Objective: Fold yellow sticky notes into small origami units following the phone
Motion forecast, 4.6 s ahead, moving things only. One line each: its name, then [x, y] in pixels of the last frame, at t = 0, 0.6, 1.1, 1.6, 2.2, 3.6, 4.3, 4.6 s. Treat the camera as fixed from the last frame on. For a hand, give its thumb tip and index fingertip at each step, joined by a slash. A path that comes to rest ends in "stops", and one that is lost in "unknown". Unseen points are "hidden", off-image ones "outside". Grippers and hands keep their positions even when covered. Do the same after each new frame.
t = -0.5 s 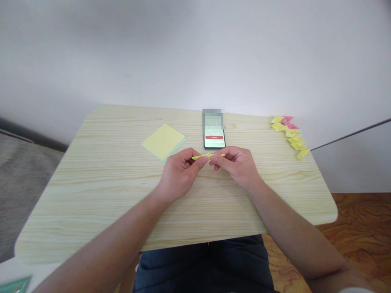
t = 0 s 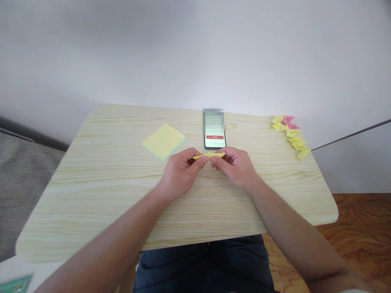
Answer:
left hand: [209, 158]/[204, 166] [208, 159]/[204, 164] [199, 154]/[199, 157] [202, 155]/[199, 153] [205, 155]/[201, 155] [207, 158]/[204, 159] stops
right hand: [211, 159]/[213, 162] [214, 160]/[214, 162] [219, 153]/[219, 148] [219, 151]/[217, 150] [217, 154]/[215, 160] [210, 161]/[210, 167] [213, 159]/[211, 163] [213, 159]/[211, 161]

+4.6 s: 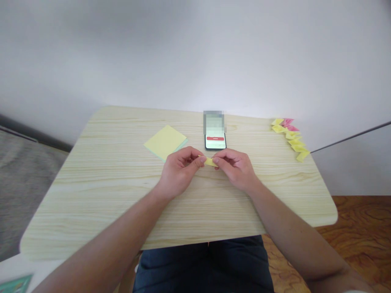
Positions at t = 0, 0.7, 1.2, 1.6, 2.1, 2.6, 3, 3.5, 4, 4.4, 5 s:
folded yellow origami unit: [209, 162] [210, 157] [209, 156] [212, 158] [215, 161] [216, 163] [217, 165] stops
left hand: [207, 159]/[205, 161] [204, 154]/[203, 159] [202, 154]/[200, 159] [206, 157]/[204, 162] [206, 165]/[210, 164] [205, 166]/[211, 167] [205, 167]/[211, 168] stops
right hand: [214, 160]/[212, 162] [212, 163]/[213, 165] [215, 160]/[216, 162] [222, 161]/[222, 166] [225, 163]/[224, 164] [226, 165]/[225, 167] [224, 167]/[223, 164] [223, 168]/[219, 167] stops

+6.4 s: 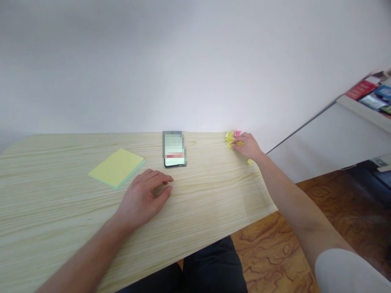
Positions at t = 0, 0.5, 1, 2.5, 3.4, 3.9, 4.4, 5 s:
yellow sticky note sheet: [116, 168] [116, 168] [116, 168] [116, 168] [116, 168] [115, 168] [104, 168] [113, 178]
left hand: [171, 187]/[172, 183] [170, 187]/[172, 182] [169, 187]/[172, 182] [118, 172]/[106, 160] [115, 173]/[103, 160] [104, 172]/[107, 168] [85, 169]/[82, 167] [108, 175]/[104, 172]
right hand: [234, 145]/[233, 144] [241, 141]/[238, 139] [234, 152]/[234, 151] [129, 189]/[132, 176] [129, 190]/[132, 174] [130, 190]/[133, 174] [131, 190]/[133, 175] [139, 183]/[131, 181]

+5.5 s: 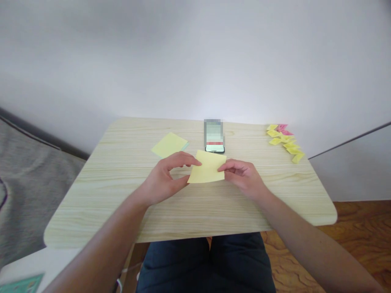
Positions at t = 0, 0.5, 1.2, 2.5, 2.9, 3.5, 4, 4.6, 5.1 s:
yellow sticky note sheet: [207, 168] [218, 141] [213, 153] [213, 160] [215, 163] [214, 166] stops
left hand: [190, 177]/[198, 165] [209, 153]/[207, 150] [211, 160]/[207, 153] [209, 158]/[208, 158] [212, 163]/[209, 162] [211, 160]/[208, 157] stops
right hand: [222, 175]/[219, 171] [228, 149]/[228, 150] [224, 154]/[225, 153] [219, 160]/[219, 155] [221, 159]/[221, 156] [220, 160]/[218, 154] [220, 161]/[218, 156] [220, 160]/[218, 157] [221, 157]/[221, 161]

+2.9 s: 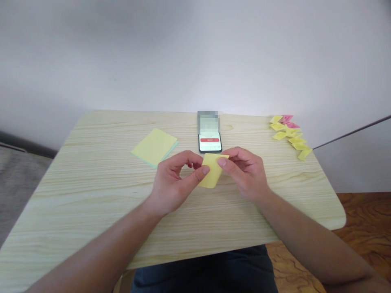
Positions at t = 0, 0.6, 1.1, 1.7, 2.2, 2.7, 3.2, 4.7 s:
yellow sticky note sheet: [212, 169] [210, 173] [211, 172] [211, 174] [211, 175] [212, 167] [214, 159] [206, 150]
left hand: [208, 170]/[205, 168] [206, 166]/[202, 161] [206, 167]/[203, 162] [206, 167]/[202, 163] [206, 167]/[203, 165] [204, 161]/[205, 162] [206, 165]/[205, 168] [204, 158]/[203, 161]
right hand: [220, 164]/[219, 160] [218, 165]/[215, 158] [218, 166]/[216, 159] [218, 166]/[216, 161] [220, 163]/[220, 166] [217, 160]/[215, 165] [218, 160]/[216, 167] [211, 168]/[213, 180]

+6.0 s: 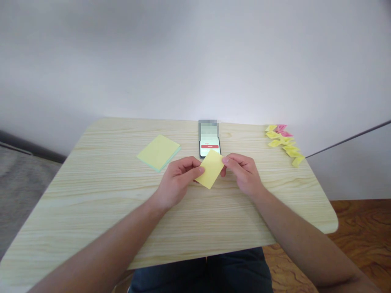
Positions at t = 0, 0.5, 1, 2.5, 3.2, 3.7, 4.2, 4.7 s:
yellow sticky note sheet: [210, 168] [210, 168] [213, 166] [221, 181] [219, 175] [211, 161] [213, 168] [213, 167]
left hand: [206, 168]/[203, 176] [203, 164]/[201, 161] [199, 176]/[209, 166] [212, 184]/[218, 181] [208, 179]/[213, 175] [206, 170]/[205, 167] [205, 166]/[205, 167] [207, 169]/[206, 172]
right hand: [224, 158]/[222, 173] [220, 161]/[223, 173] [223, 159]/[227, 169] [217, 174]/[218, 174] [218, 168]/[217, 167] [216, 175]/[216, 165] [216, 173]/[221, 175] [216, 172]/[222, 172]

